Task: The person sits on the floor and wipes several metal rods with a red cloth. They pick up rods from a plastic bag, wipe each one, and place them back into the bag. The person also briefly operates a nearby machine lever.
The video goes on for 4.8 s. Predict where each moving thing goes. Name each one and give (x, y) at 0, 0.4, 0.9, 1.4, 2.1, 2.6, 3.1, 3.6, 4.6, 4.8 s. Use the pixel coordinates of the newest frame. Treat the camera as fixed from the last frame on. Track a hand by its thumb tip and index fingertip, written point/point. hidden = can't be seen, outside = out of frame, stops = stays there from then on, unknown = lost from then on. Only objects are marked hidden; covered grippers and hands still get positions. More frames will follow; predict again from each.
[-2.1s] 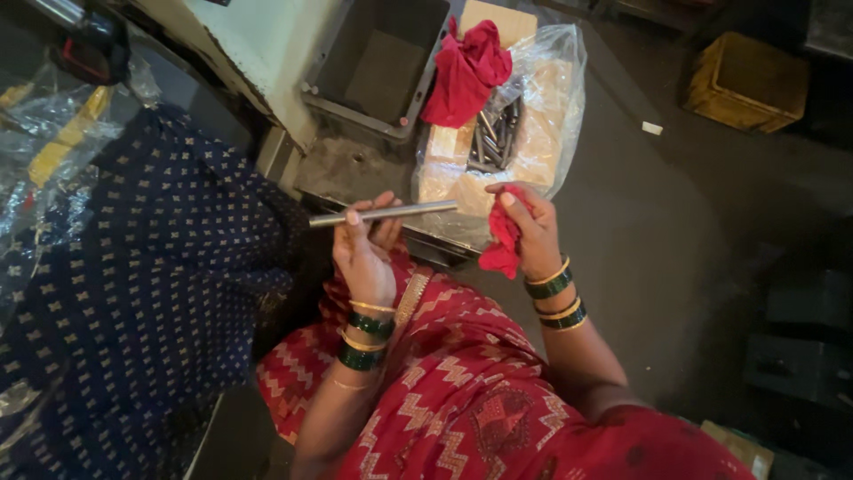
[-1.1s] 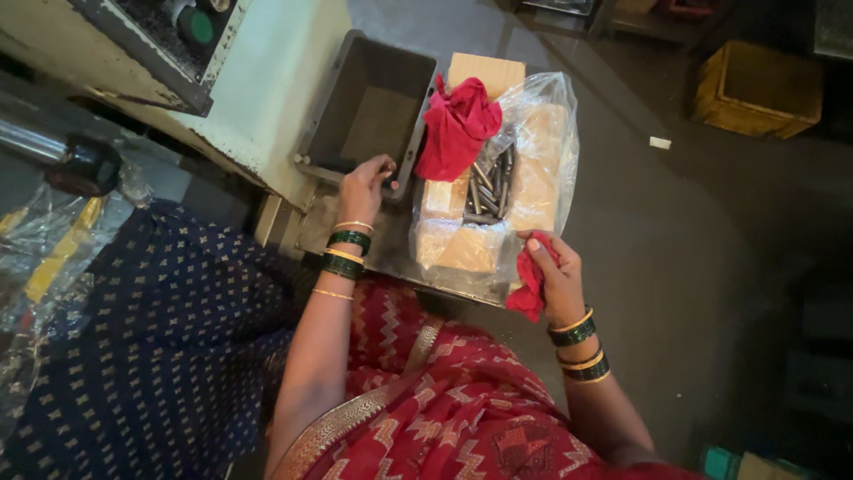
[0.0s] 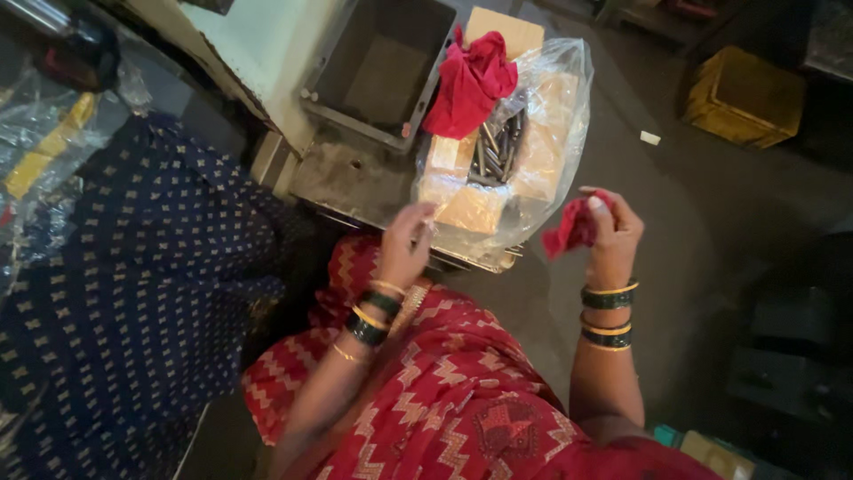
small red cloth: (573, 225) (610, 231) (592, 283) (552, 319) (530, 320) (517, 257) (438, 230) (407, 238) (459, 239) (464, 237)
left hand: (427, 227)/(434, 206) (477, 295)/(488, 283) (470, 295)/(479, 284) (467, 300)/(474, 292) (460, 296)/(467, 287) (476, 278)/(461, 238) (415, 240)/(443, 226) (414, 252)/(416, 230) (400, 261)/(453, 254) (420, 265)/(456, 266)
right hand: (593, 201)/(583, 193) (662, 220)/(657, 208) (594, 252)/(605, 256) (549, 292)/(566, 277) (523, 291)/(531, 287) (528, 243)/(527, 246) (456, 245)/(457, 244) (410, 282)/(399, 241) (464, 224)/(462, 230) (480, 209)/(475, 211)

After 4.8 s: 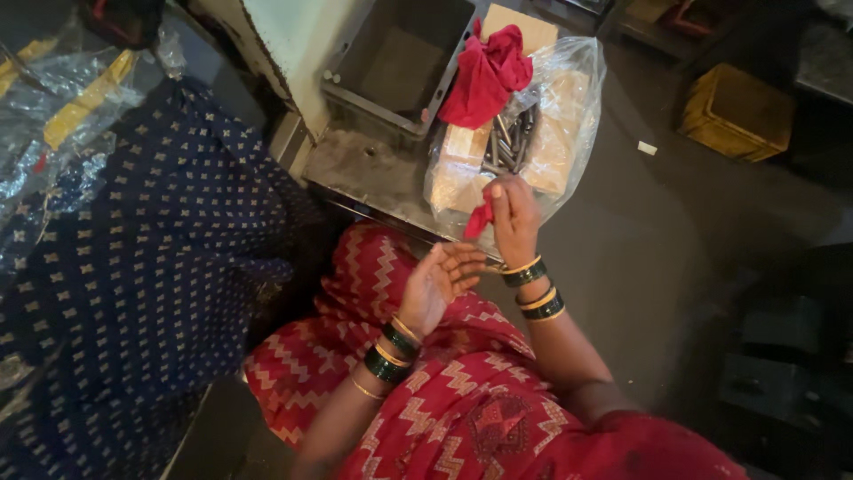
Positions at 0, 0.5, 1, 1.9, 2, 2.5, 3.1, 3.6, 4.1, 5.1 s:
small red cloth: (480, 216) (462, 151) (435, 160) (368, 242) (361, 257) (429, 257) (447, 251) (450, 262) hidden hidden
large red cloth: (486, 75) (486, 75) (486, 75) (486, 75) (486, 75) (483, 70) (439, 204) (441, 239) (468, 218) (457, 162)
clear plastic bag: (520, 137) (520, 137) (520, 137) (520, 137) (520, 137) (520, 137) (520, 137) (523, 126) (523, 108) (500, 100)
left hand: (434, 244)/(470, 247) (428, 254)/(445, 253) (396, 252)/(411, 251) (350, 244)/(378, 234) (357, 239)/(370, 226) (424, 243)/(426, 233) (435, 219)/(437, 212) (443, 253)/(429, 227) (461, 243)/(457, 192) (450, 186)/(436, 144)
right hand: (497, 188)/(492, 191) (489, 136)/(484, 127) (436, 169)/(441, 145) (365, 245)/(370, 226) (365, 262)/(364, 248) (469, 104)/(509, 40) (465, 226)/(461, 182) (468, 162)/(483, 135) (451, 140)/(456, 99) (479, 7)/outside

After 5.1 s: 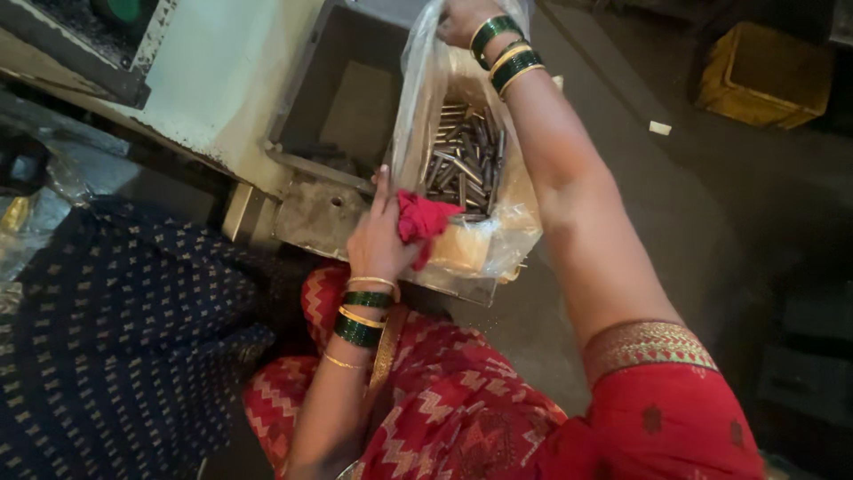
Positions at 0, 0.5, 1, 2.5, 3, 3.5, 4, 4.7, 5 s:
large red cloth: (422, 220) (427, 234) (462, 263) (435, 252) (441, 262) (433, 279) (487, 229) (485, 230) (471, 250)
clear plastic bag: (467, 140) (477, 153) (479, 156) (479, 160) (475, 167) (478, 181) stops
left hand: (418, 246)/(398, 203) (416, 256)/(404, 216) (440, 283)/(441, 245) (424, 276)/(412, 232) (434, 284)/(420, 245) (449, 295)/(416, 247) (397, 340)/(399, 320) (410, 366)/(409, 342) (430, 333)/(408, 293)
right hand: (433, 39)/(440, 25) (461, 194)/(440, 159) (464, 223)/(441, 199) (475, 198)/(447, 178) (461, 180)/(457, 152) (436, 320)/(425, 257) (475, 239)/(492, 189) (493, 227)/(515, 183) (492, 248)/(496, 213)

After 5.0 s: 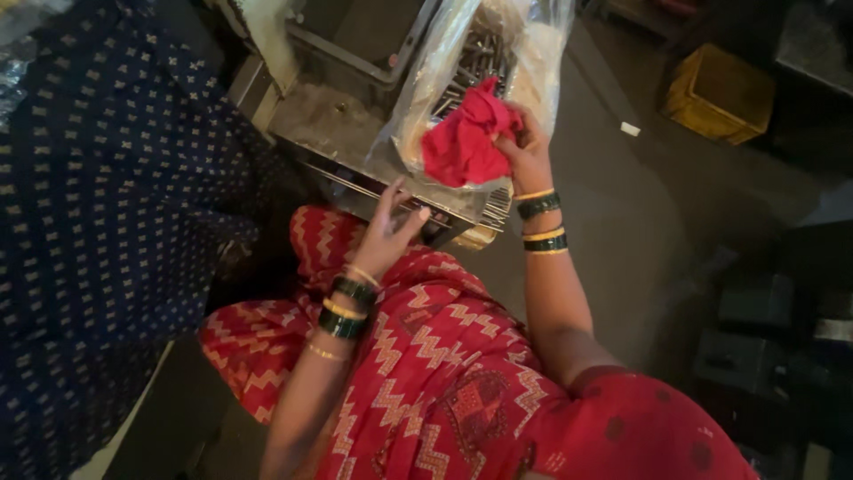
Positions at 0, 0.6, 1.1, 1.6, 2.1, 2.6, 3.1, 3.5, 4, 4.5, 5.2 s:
small red cloth: hidden (397, 165) (372, 165) (381, 162) (372, 146) (333, 157) (333, 144) (339, 121) (343, 125) (355, 117) (355, 117)
large red cloth: (469, 136) (552, 116) (521, 112) (477, 116) stops
left hand: (422, 211)/(402, 179) (376, 171)/(373, 164) (346, 178)/(343, 163) (359, 175)/(356, 161) (378, 185)/(381, 165) (324, 172)/(354, 149) (299, 183)/(347, 152) (316, 185)/(345, 168) (324, 192)/(338, 185) (352, 197)/(364, 193) (360, 192)/(374, 189)
right hand: (488, 137)/(497, 103) (606, 124)/(580, 91) (547, 100)/(556, 82) (420, 153)/(418, 111) (385, 148)/(383, 148) (355, 184)/(342, 150) (358, 172)/(343, 141) (363, 142)/(344, 119) (371, 136)/(366, 123) (505, 40)/(506, 31) (484, 55)/(486, 36)

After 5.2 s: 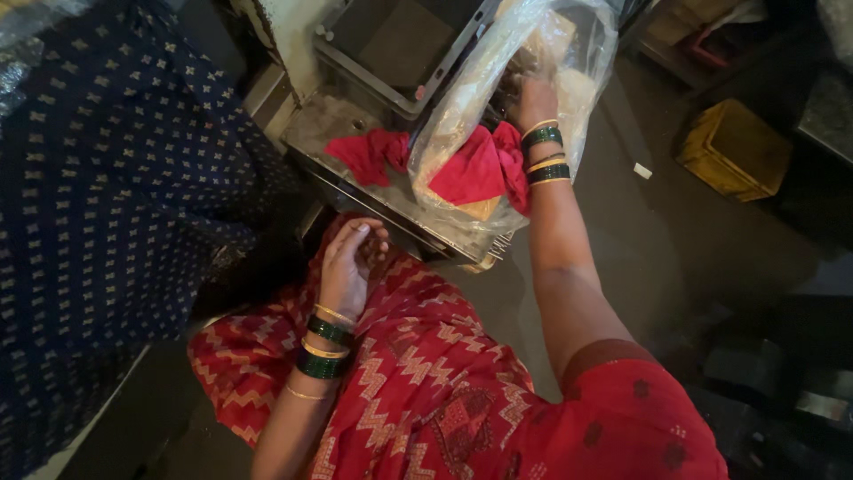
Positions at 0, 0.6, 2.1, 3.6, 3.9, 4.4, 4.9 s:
large red cloth: (482, 168) (482, 168) (482, 168) (379, 222) (327, 224) (382, 228) (494, 152)
short steel pin: hidden (437, 178) (387, 215) hidden hidden hidden hidden
left hand: (361, 228)/(375, 226) (397, 243)/(389, 224) (376, 258)/(347, 238) (376, 239)/(352, 205) (324, 234)/(308, 213) (344, 235)/(412, 222) (391, 245)/(420, 248)
right hand: (506, 94)/(510, 76) (445, 189)/(476, 162) (389, 224)/(396, 204) (428, 234)/(394, 180) (369, 247)/(363, 196) (386, 224)/(390, 210) (494, 153)/(508, 135)

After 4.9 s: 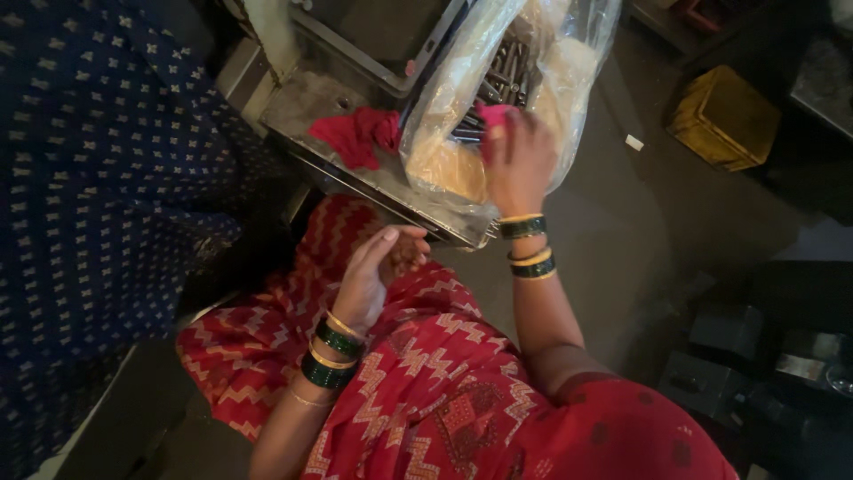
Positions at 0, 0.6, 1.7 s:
large red cloth: (494, 127) (477, 137) (501, 135)
left hand: (389, 231)/(420, 233) (384, 230)/(406, 231) outside
right hand: (495, 128)/(510, 108) (483, 124)/(498, 94) outside

